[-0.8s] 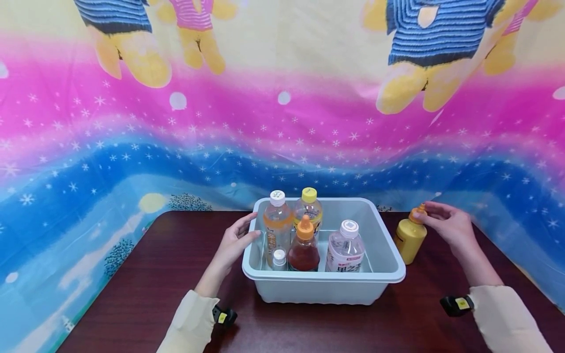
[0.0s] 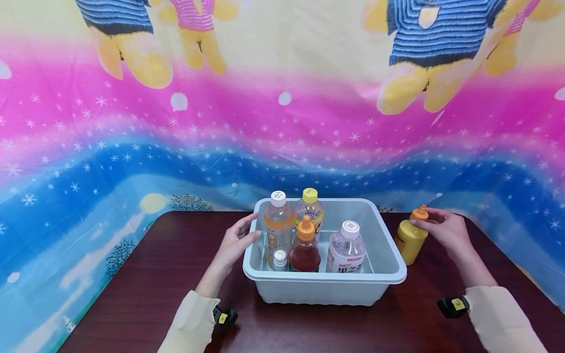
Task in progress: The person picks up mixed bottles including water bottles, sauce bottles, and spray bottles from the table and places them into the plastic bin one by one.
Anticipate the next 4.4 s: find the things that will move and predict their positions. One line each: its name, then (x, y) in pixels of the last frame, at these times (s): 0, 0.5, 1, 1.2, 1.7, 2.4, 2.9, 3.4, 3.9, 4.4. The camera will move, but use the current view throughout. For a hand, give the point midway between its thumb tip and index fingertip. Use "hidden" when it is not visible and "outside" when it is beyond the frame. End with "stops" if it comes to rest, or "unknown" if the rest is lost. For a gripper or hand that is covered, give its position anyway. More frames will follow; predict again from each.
yellow squeeze bottle with orange cap: (411, 237) (411, 237) (411, 234) (412, 231) (413, 224) (416, 218) (417, 212) (418, 208) (416, 201) (411, 197)
right hand: (423, 214) (422, 214) (422, 211) (424, 207) (427, 198) (432, 191) (434, 183) (437, 174) (437, 166) (434, 162)

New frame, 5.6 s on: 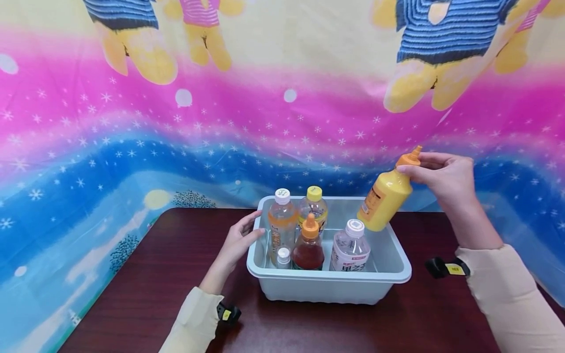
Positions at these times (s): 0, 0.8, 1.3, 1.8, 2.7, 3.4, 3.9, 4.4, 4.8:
yellow squeeze bottle with orange cap: (388, 194) (375, 204) (370, 209) (367, 215) (363, 223) (360, 228) (358, 228) stops
right hand: (411, 159) (388, 170) (380, 177) (374, 185) (367, 200) (363, 208) (361, 209) stops

